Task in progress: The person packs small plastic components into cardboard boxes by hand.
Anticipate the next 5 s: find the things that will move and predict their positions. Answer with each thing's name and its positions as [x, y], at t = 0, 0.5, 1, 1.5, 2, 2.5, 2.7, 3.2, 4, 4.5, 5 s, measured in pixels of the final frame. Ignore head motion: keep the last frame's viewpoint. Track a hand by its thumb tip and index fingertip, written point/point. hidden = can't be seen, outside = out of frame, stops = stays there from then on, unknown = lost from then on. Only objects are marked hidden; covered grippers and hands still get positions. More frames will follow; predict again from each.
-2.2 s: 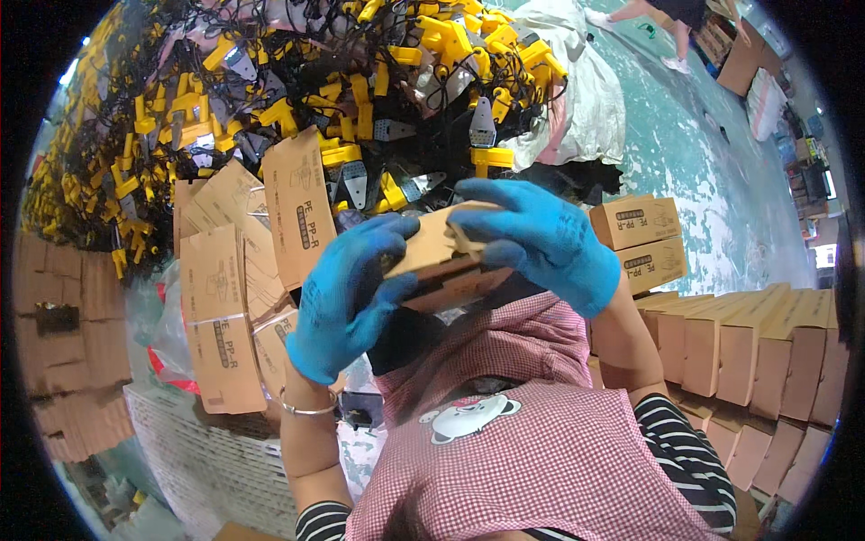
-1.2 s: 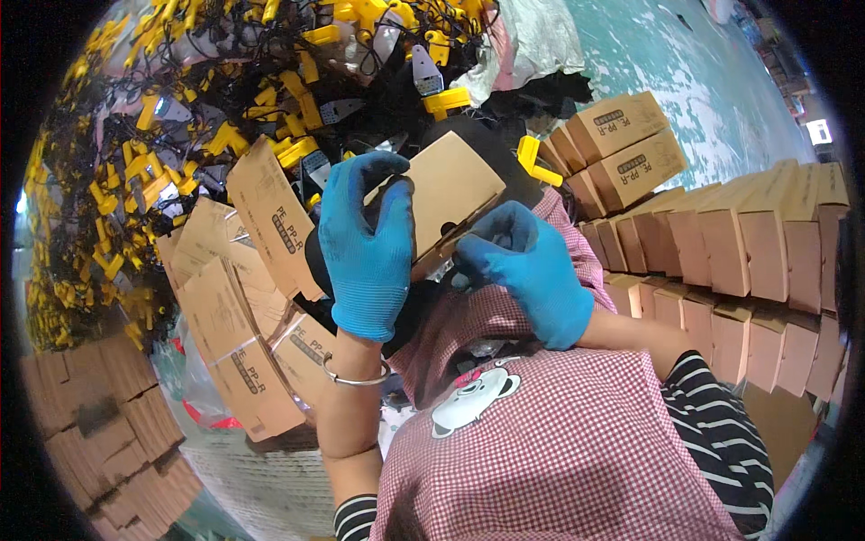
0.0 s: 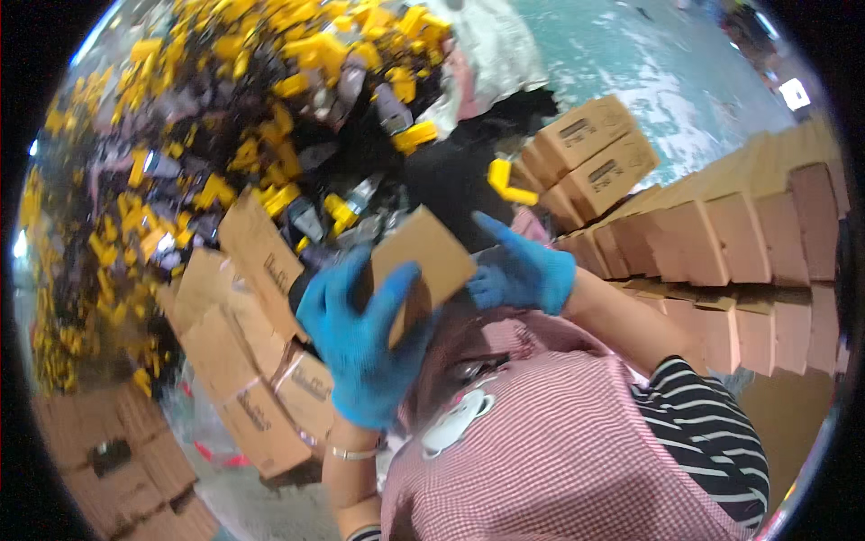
brown PE PP-R cardboard box: [416, 268] [564, 99] [622, 154] stops
brown PE PP-R cardboard box: [259, 260] [259, 260] [259, 260] [261, 266] [254, 282] [317, 118] [342, 89] [384, 131] [330, 235] [372, 239] [402, 280]
left hand: [420, 307]/[408, 271] [409, 295]/[407, 270] [314, 305]/[287, 282] [322, 293]/[277, 300] [305, 313]/[281, 301] [314, 312]/[310, 280] [299, 248]/[261, 210] [384, 212]/[355, 178] [276, 206]/[236, 197] [351, 270]/[319, 238] [387, 305]/[354, 262]
right hand: [469, 234]/[443, 272] [564, 145]/[595, 134] [593, 181]/[600, 165] [576, 172]/[583, 146] [530, 145]/[530, 113] [421, 19]/[397, 8] [403, 25]/outside [366, 133]/[385, 110] [365, 224]/[326, 184] [379, 212]/[374, 166] [432, 254]/[397, 222]

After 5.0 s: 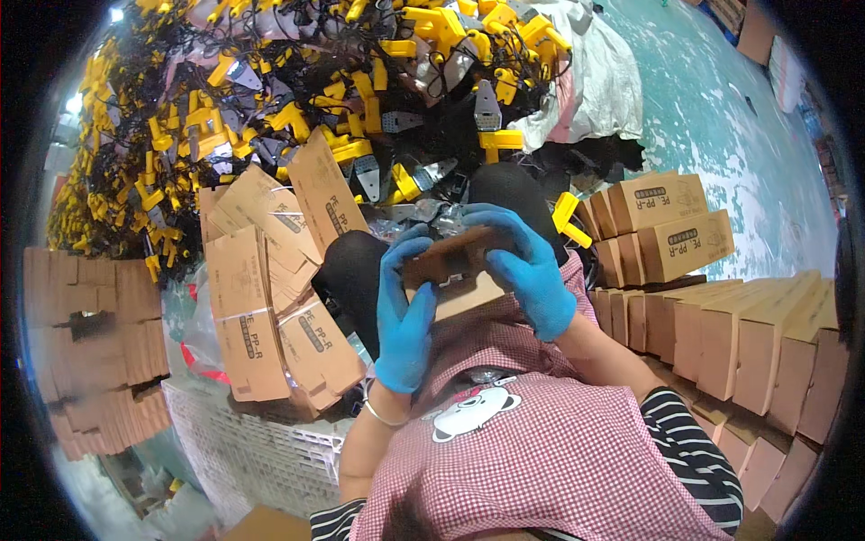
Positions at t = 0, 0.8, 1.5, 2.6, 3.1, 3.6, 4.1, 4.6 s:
brown PE PP-R cardboard box: [454, 275] [456, 309] [276, 379] [432, 248] [448, 238] [410, 260] [395, 288] [465, 264]
yellow pipe welder with cord: [565, 212] [565, 212] [565, 212] [565, 212] [565, 212] [553, 205] [526, 262] [482, 251]
black metal stand plate: hidden hidden hidden [612, 178] [489, 220] [450, 230] [484, 257] hidden
left hand: [432, 293]/[417, 240] [455, 344]/[438, 283] [165, 373]/[157, 354] [407, 312]/[401, 227] [435, 310]/[407, 231] [406, 329]/[382, 270] [404, 344]/[397, 280] [450, 273]/[423, 208]
right hand: [492, 263]/[471, 219] [471, 295]/[469, 254] [605, 228]/[606, 224] [627, 213]/[646, 185] [582, 214]/[575, 200] [579, 234]/[583, 218] [580, 230]/[567, 225] [579, 200]/[578, 190]

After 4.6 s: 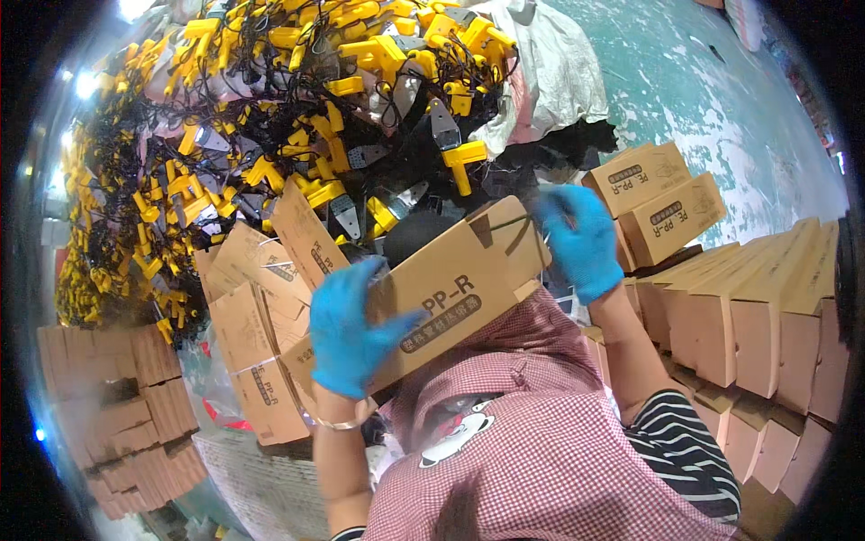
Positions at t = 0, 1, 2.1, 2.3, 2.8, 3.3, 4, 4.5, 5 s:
brown PE PP-R cardboard box: [430, 300] [390, 233] [375, 364] [368, 367] [372, 355] [367, 326] [379, 320] [349, 295] [353, 300]
yellow pipe welder with cord: [450, 281] [376, 275] hidden hidden hidden [377, 318] hidden hidden hidden
clear plastic bag of small parts: hidden hidden hidden hidden hidden [379, 299] [366, 312] [359, 319] [356, 364]
left hand: [419, 310]/[380, 253] [415, 319]/[381, 268] [345, 458]/[345, 400] [350, 459]/[337, 402] [298, 440]/[290, 431] [358, 367]/[349, 333] [341, 357]/[337, 327] [346, 318]/[306, 277] [343, 347]/[322, 322]
right hand: [544, 208]/[543, 196] [452, 251]/[429, 225] [480, 231]/[478, 225] [443, 248]/[439, 241] [468, 252]/[469, 249] [440, 357]/[398, 334] [419, 281]/[394, 272] [399, 356]/[378, 325] [395, 247]/[361, 229]

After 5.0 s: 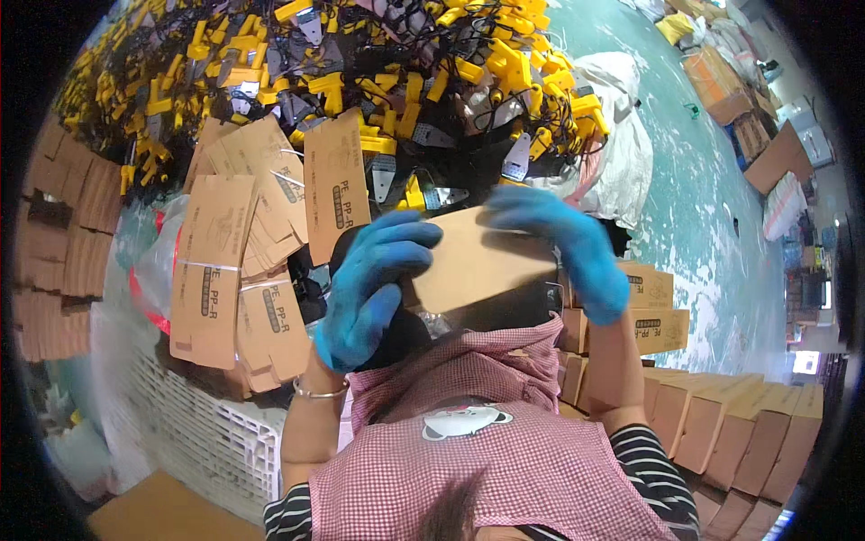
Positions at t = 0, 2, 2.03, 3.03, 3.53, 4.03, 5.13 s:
brown PE PP-R cardboard box: [473, 260] [471, 274] [474, 280] [502, 300] [561, 257] [651, 292] [649, 279]
left hand: [414, 299]/[418, 263] [420, 289]/[425, 256] [422, 289]/[431, 255] [462, 314]/[461, 264] [496, 377]/[530, 380] [383, 310]/[393, 275] [304, 232]/[308, 229]
right hand: [557, 240]/[516, 205] [489, 322]/[485, 294] [490, 327]/[487, 303] [506, 331]/[485, 319] [560, 250]/[533, 229] [644, 281]/[661, 289] [623, 259]/[634, 248]

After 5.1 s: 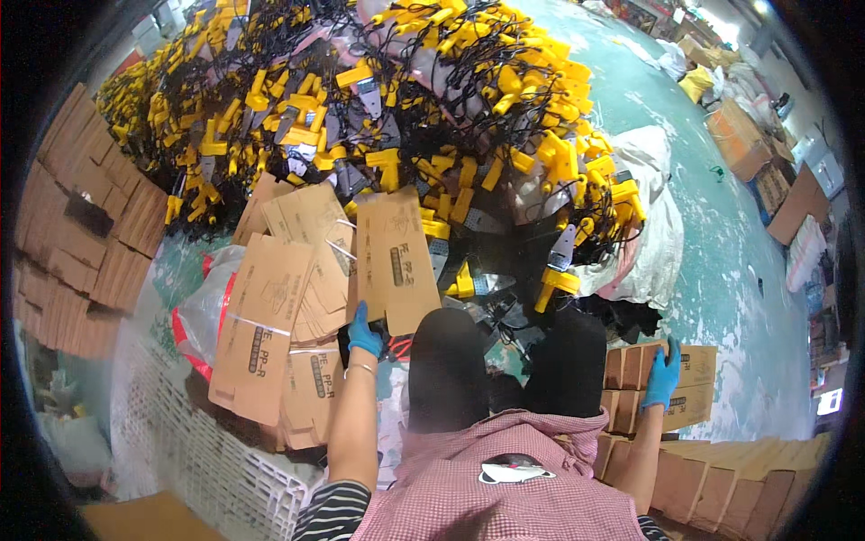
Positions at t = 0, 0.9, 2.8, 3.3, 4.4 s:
brown PE PP-R cardboard box: [395, 260] [547, 327] [428, 332] [496, 409] [569, 340]
left hand: [367, 300]/[371, 297] [533, 292]/[479, 210] [269, 342]/[263, 303] [358, 380]/[332, 322] [462, 411]/[477, 342]
right hand: [661, 349]/[672, 338] [575, 358]/[579, 305] [575, 384]/[575, 360] [592, 347]/[585, 340] [626, 342]/[633, 329]

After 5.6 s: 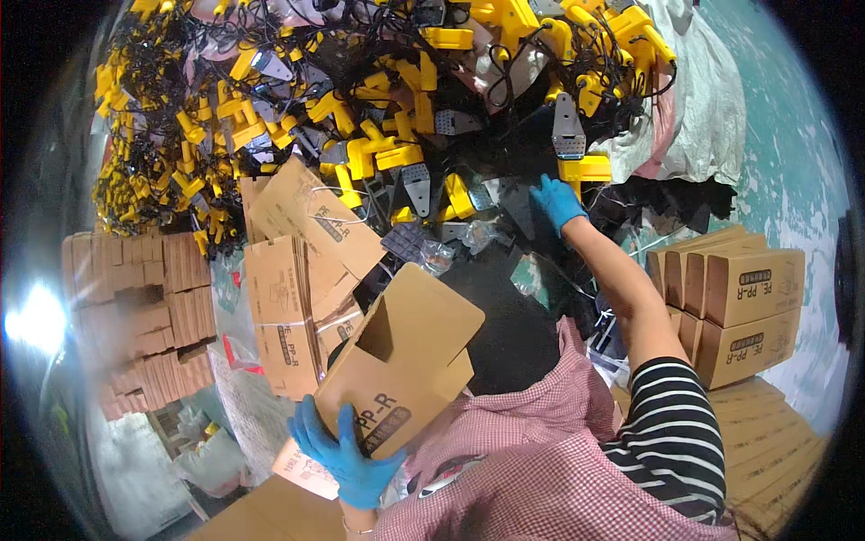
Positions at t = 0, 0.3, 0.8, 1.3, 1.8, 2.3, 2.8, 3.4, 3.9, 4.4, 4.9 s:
brown PE PP-R cardboard box: [392, 372] [392, 365] [398, 352] [389, 360] [419, 347] [466, 366] [466, 355] [454, 337] [455, 342] [446, 332] [475, 347]
yellow pipe welder with cord: [582, 166] [582, 166] [582, 166] [584, 160] [656, 302] [566, 311] [558, 317] [614, 303] [596, 303] [604, 317] [593, 325]
black metal stand plate: [524, 206] [537, 212] [399, 313] [394, 324] hidden hidden hidden hidden hidden hidden hidden
left hand: [408, 437]/[349, 403] [405, 425]/[357, 390] [407, 419]/[355, 377] [403, 426]/[345, 388] [426, 401]/[398, 350] [469, 410]/[474, 355] [458, 392]/[492, 352] [556, 381]/[570, 363] [554, 383]/[566, 374] [532, 373]/[540, 361] [543, 380]/[560, 364]
right hand: [537, 196]/[536, 190] [548, 215]/[552, 192] [521, 290]/[514, 271] [581, 203]/[587, 193] [750, 331]/[730, 313] [636, 276]/[630, 256] [636, 291]/[618, 284] [729, 263]/[708, 271] [708, 279]/[685, 270] [725, 296]/[701, 283] [708, 299]/[685, 280]

